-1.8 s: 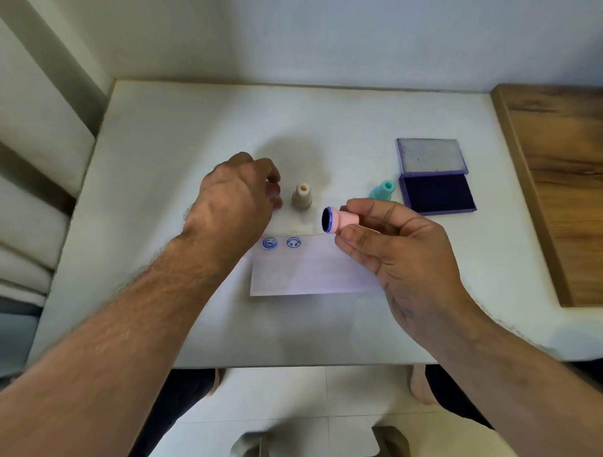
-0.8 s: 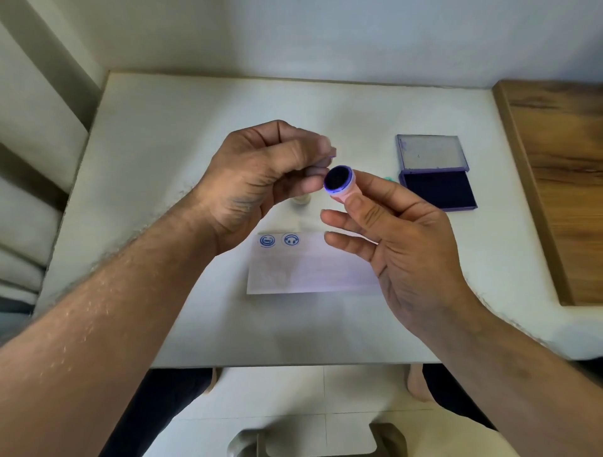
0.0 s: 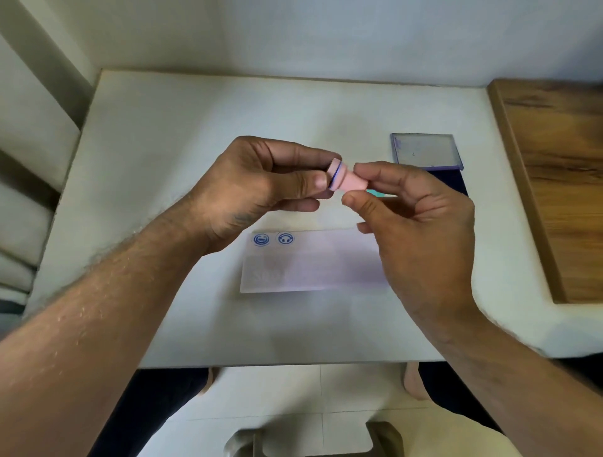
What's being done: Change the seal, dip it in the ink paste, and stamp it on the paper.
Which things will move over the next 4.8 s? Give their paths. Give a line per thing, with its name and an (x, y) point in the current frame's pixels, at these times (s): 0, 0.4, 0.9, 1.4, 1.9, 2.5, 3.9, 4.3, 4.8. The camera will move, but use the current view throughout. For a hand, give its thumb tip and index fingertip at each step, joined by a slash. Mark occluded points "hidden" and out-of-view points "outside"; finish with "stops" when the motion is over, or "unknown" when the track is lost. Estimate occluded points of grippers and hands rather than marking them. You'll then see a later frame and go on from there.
pink stamp: (350, 180) (343, 182) (344, 183) (361, 168) (342, 192) hidden hidden (339, 197) (339, 197)
pink stamp cap: (333, 172) (327, 176) (330, 174) (344, 168) (338, 198) hidden hidden (337, 203) (337, 203)
cream white stamp: (294, 192) (294, 192) (294, 192) (294, 192) (294, 192) (292, 189) (349, 184) (352, 175) (362, 156)
cream white stamp cap: (294, 199) (294, 199) (294, 199) (294, 199) (294, 199) (287, 193) (334, 182) (331, 172) (299, 173)
left hand: (320, 183)/(336, 165) (322, 178)/(335, 165) (324, 187)/(332, 158) (284, 110)/(302, 143) (273, 109)/(289, 137) (269, 114)/(283, 123) (337, 206)/(341, 164) (334, 193)/(334, 156) (313, 190)/(310, 165)
right hand: (350, 189)/(361, 162) (344, 192)/(353, 167) (357, 171)/(338, 184) (365, 165)/(378, 147) (344, 181)/(343, 155) (302, 182)/(296, 168) (364, 188)/(349, 190) (348, 191)/(355, 163) (370, 177)/(362, 155)

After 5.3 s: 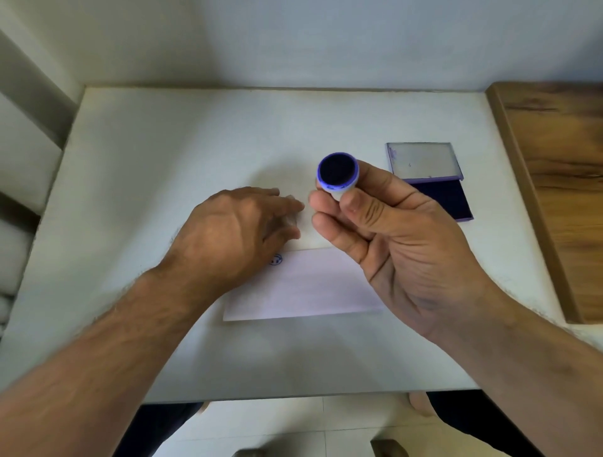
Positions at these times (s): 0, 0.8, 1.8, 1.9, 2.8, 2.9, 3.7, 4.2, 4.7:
cream white stamp: (338, 175) (330, 187) (424, 201) (422, 201) (421, 201) (421, 201) (372, 171) (320, 212) (307, 239)
cream white stamp cap: (283, 201) (279, 213) hidden hidden hidden hidden (279, 214) stops
left hand: (296, 220)/(302, 209) (287, 214)/(293, 190) (325, 212)/(333, 180) (316, 211)/(329, 177) (294, 200)/(306, 164) (290, 198)/(304, 163) (227, 202)/(264, 169) (236, 206)/(262, 187) (272, 272)/(278, 244)
right hand: (346, 198)/(328, 170) (337, 208)/(324, 177) (421, 192)/(422, 184) (422, 196)/(421, 185) (435, 195)/(429, 205) (432, 195)/(427, 201) (388, 165)/(380, 141) (336, 211)/(316, 205) (311, 242)/(299, 212)

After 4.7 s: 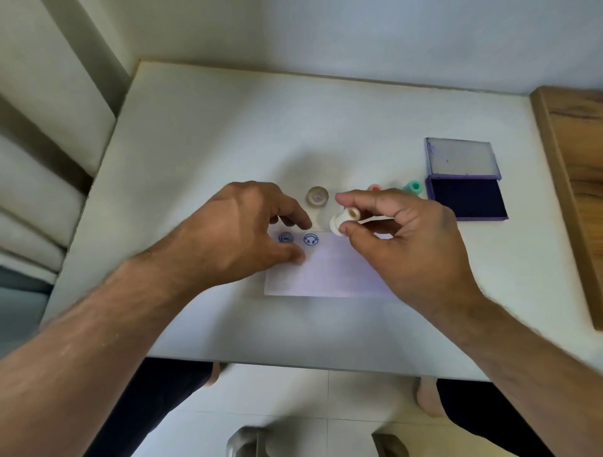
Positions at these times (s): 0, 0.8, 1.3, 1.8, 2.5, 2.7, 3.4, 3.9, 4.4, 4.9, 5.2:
cream white stamp: (346, 220) (332, 242) (327, 244) (324, 245) (327, 245) (354, 199) (381, 170) (383, 164) (388, 155) (379, 164) (380, 167)
cream white stamp cap: (318, 196) (318, 196) (318, 196) (318, 196) (318, 196) (318, 196) (318, 196) (314, 194) (337, 157) (352, 151) (361, 163)
left hand: (305, 251)/(313, 224) (299, 253)/(309, 233) (301, 252)/(309, 235) (302, 254)/(310, 235) (301, 253)/(305, 236) (301, 256)/(302, 234) (325, 205)/(315, 173) (320, 191)/(320, 184) (345, 168)/(349, 151) (345, 154)/(360, 141) (357, 165)/(364, 162)
right hand: (347, 224)/(339, 194) (332, 242)/(327, 221) (321, 249)/(323, 228) (331, 246)/(325, 236) (328, 243)/(321, 226) (363, 194)/(364, 176) (396, 175)/(390, 154) (392, 177)/(387, 157) (397, 171)/(389, 151) (384, 179)/(388, 153) (382, 175)/(388, 151)

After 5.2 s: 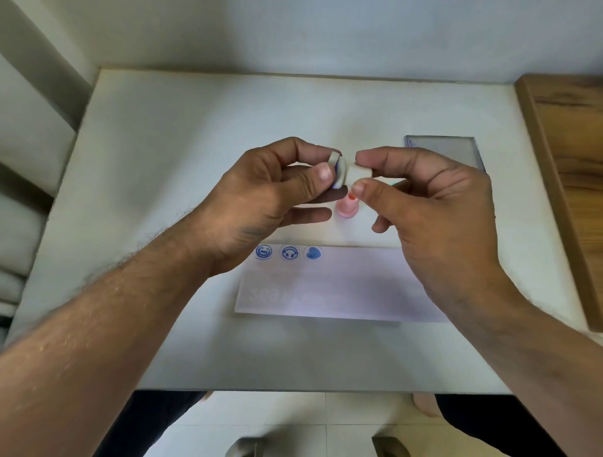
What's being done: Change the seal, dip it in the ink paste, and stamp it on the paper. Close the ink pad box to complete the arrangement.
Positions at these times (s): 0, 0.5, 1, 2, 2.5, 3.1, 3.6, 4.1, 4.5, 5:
cream white stamp: (353, 173) (343, 175) (338, 180) (296, 190) (301, 188) hidden hidden hidden hidden hidden
cream white stamp cap: (334, 170) (326, 169) (320, 172) (293, 201) hidden hidden hidden hidden hidden hidden
purple ink pad box with lid: (446, 154) (446, 154) (446, 154) (446, 154) (446, 154) (446, 154) (446, 154) (444, 176) (443, 173) (440, 172)
left hand: (330, 172)/(339, 167) (316, 176)/(334, 167) (317, 183)/(328, 171) (309, 187)/(303, 182) (309, 183)/(305, 156) (413, 177)/(433, 165) (436, 121)/(434, 109) (420, 145)/(408, 130) (414, 149)/(413, 129) (428, 162)/(422, 127)
right hand: (358, 181)/(362, 155) (353, 186)/(359, 160) (343, 189)/(348, 160) (368, 176)/(374, 128) (374, 180)/(383, 137) (479, 198)/(511, 145) (419, 223)/(499, 168) (414, 223)/(497, 164) (414, 217)/(494, 159) (446, 213)/(505, 149)

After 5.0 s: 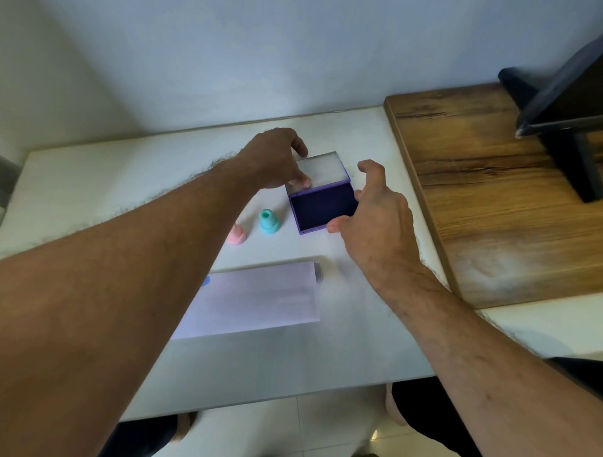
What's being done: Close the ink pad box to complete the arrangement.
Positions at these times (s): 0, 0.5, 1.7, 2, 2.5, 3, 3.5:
purple ink pad box with lid: (320, 191) (320, 192) (341, 204) (340, 204) (332, 208) stops
left hand: (310, 184)/(304, 155) (309, 181)/(305, 150) (333, 233)/(345, 200) (336, 230)/(328, 195) (321, 219)/(337, 181) (311, 210)/(336, 184) (303, 175)/(325, 144)
right hand: (330, 226)/(363, 164) (329, 224)/(363, 163) (335, 224)/(349, 179) (338, 227)/(349, 184) (345, 205)/(351, 184) (343, 209)/(354, 177) (340, 191)/(367, 163)

